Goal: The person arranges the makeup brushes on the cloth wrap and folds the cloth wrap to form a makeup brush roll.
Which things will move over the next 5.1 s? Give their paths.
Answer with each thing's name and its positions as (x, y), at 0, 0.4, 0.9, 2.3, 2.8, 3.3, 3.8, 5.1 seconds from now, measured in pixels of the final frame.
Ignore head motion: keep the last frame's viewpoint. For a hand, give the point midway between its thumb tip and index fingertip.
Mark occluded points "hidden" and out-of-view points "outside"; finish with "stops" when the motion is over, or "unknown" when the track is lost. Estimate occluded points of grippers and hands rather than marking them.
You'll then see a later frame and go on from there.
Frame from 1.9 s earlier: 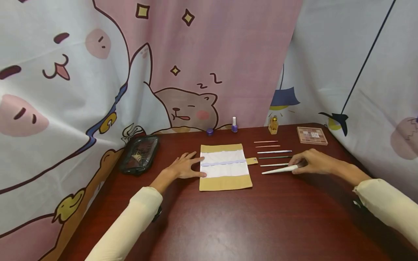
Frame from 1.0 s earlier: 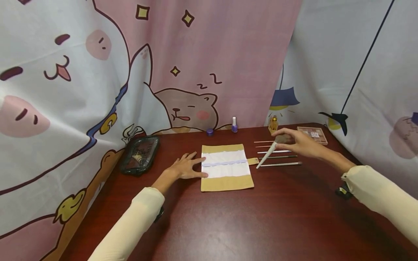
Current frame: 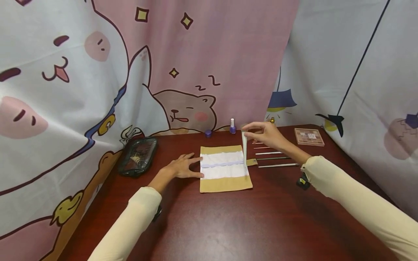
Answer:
large white powder brush: (245, 150) (232, 148) (219, 146) (205, 153) (205, 164) stops
right hand: (249, 132) (235, 131) (221, 128) (209, 141) (209, 154) (209, 159) (215, 155) (270, 153)

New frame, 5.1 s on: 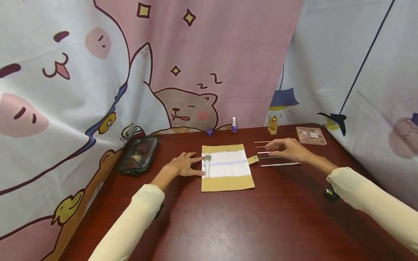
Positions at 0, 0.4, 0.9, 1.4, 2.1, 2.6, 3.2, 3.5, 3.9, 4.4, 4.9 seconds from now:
slim white brush with gray bristles: (281, 165) (281, 165) (281, 165) (280, 164) (279, 158) (274, 150) (260, 141) (250, 139) (237, 139) (224, 141) (218, 144)
right hand: (273, 152) (288, 156) (299, 163) (301, 164) (298, 149) (283, 131) (266, 123) (254, 122) (240, 122) (227, 126) (221, 130)

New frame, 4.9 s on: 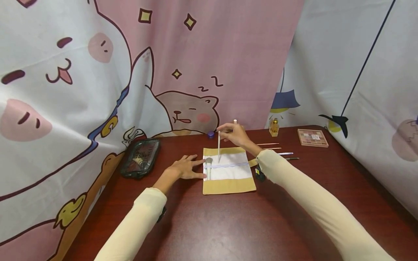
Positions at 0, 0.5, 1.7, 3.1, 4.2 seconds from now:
slim white brush with gray bristles: (219, 146) (217, 151) (217, 168) stops
right hand: (223, 132) (220, 138) (221, 160) (231, 159) (264, 154)

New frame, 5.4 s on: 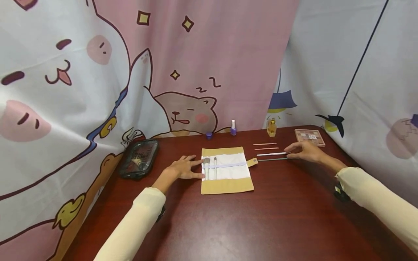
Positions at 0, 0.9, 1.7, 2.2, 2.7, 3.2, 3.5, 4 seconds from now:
thin dark green brush: (276, 159) (277, 159) (278, 154) (273, 148) (265, 145) (252, 144) (244, 144) (233, 145)
right hand: (291, 155) (298, 160) (298, 148) (286, 132) (272, 127) (257, 126) (248, 127) (236, 129)

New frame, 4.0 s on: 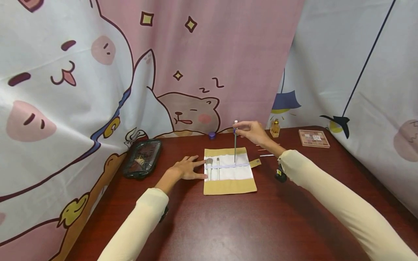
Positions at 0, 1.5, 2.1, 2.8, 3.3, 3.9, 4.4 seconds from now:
thin dark green brush: (235, 146) (226, 156) (226, 165) (226, 169) stops
right hand: (239, 129) (228, 141) (229, 152) (229, 162) (231, 160) (245, 153) (261, 151)

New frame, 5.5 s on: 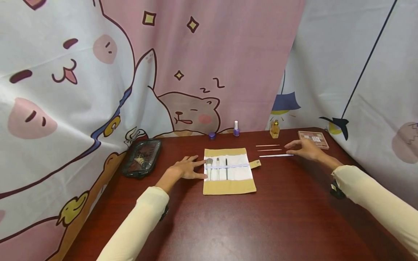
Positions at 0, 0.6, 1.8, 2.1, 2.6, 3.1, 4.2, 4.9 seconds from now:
thin pale lavender brush: (276, 156) (276, 155) (275, 148) (273, 145) (262, 142) (249, 144) (233, 148) (233, 155)
right hand: (292, 151) (291, 155) (287, 140) (281, 133) (268, 128) (253, 129) (236, 135) (236, 144)

